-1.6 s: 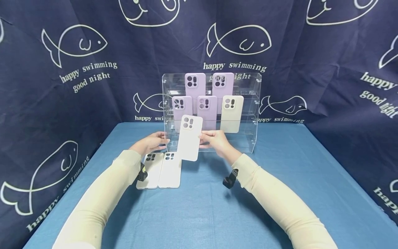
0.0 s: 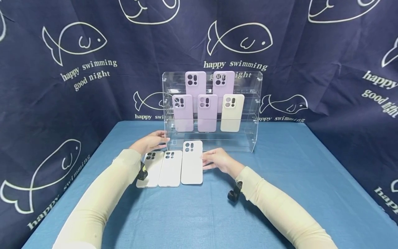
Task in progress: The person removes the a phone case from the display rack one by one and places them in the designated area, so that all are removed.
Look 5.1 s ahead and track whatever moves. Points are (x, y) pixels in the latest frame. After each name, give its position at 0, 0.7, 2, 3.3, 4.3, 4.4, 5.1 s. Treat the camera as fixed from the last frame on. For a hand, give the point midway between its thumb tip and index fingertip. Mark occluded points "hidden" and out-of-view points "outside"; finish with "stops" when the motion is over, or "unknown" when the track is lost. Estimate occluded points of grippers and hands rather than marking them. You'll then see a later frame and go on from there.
white phone case: (192, 162) (191, 167) (189, 169) stops
right hand: (203, 158) (202, 162) (201, 165) (201, 166) (202, 163) (204, 161) (218, 142)

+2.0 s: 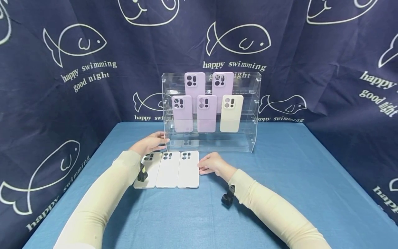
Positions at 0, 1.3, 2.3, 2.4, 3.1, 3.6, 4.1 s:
right hand: (201, 166) (200, 167) (202, 164) (203, 162) (217, 142) (224, 131) (235, 116)

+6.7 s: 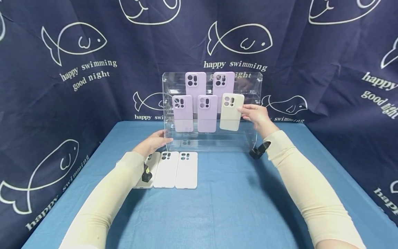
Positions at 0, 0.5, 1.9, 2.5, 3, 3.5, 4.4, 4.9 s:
white phone case: (231, 112) (232, 105) (227, 110) (222, 133) (217, 148) (213, 156) (211, 164) (210, 166)
right hand: (244, 107) (245, 101) (241, 103) (236, 126) (229, 141) (226, 149) (223, 157) (222, 160)

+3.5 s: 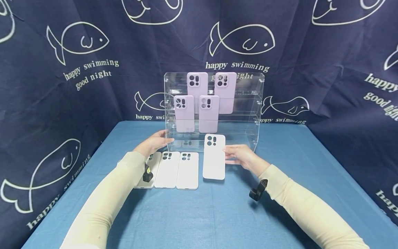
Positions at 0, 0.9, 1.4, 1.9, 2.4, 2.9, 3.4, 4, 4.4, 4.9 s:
white phone case: (215, 156) (212, 164) (211, 167) (210, 169) stops
right hand: (227, 150) (224, 157) (223, 161) (221, 163) stops

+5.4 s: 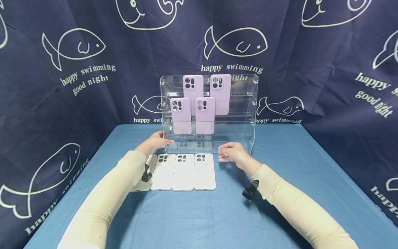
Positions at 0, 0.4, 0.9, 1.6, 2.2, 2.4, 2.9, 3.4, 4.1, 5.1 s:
lilac phone case: (205, 116) (205, 116) (205, 116) (205, 116) (205, 116) (205, 116) (205, 115) (205, 115) (206, 112) (211, 101)
right hand: (223, 150) (223, 130) (221, 118) (221, 112) (218, 112) (218, 113) (218, 114) (217, 113) (218, 110) (224, 101)

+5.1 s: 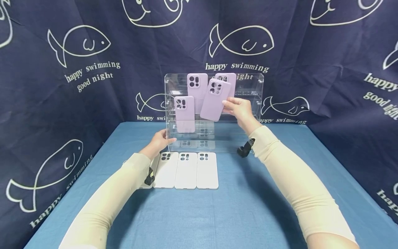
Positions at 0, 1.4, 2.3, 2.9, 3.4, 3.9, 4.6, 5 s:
lilac phone case: (215, 100) (219, 109) (220, 117) (224, 130) (225, 139) (226, 148) (228, 160) (229, 165)
right hand: (228, 100) (232, 108) (234, 116) (236, 128) (239, 136) (238, 146) (239, 156) (239, 162)

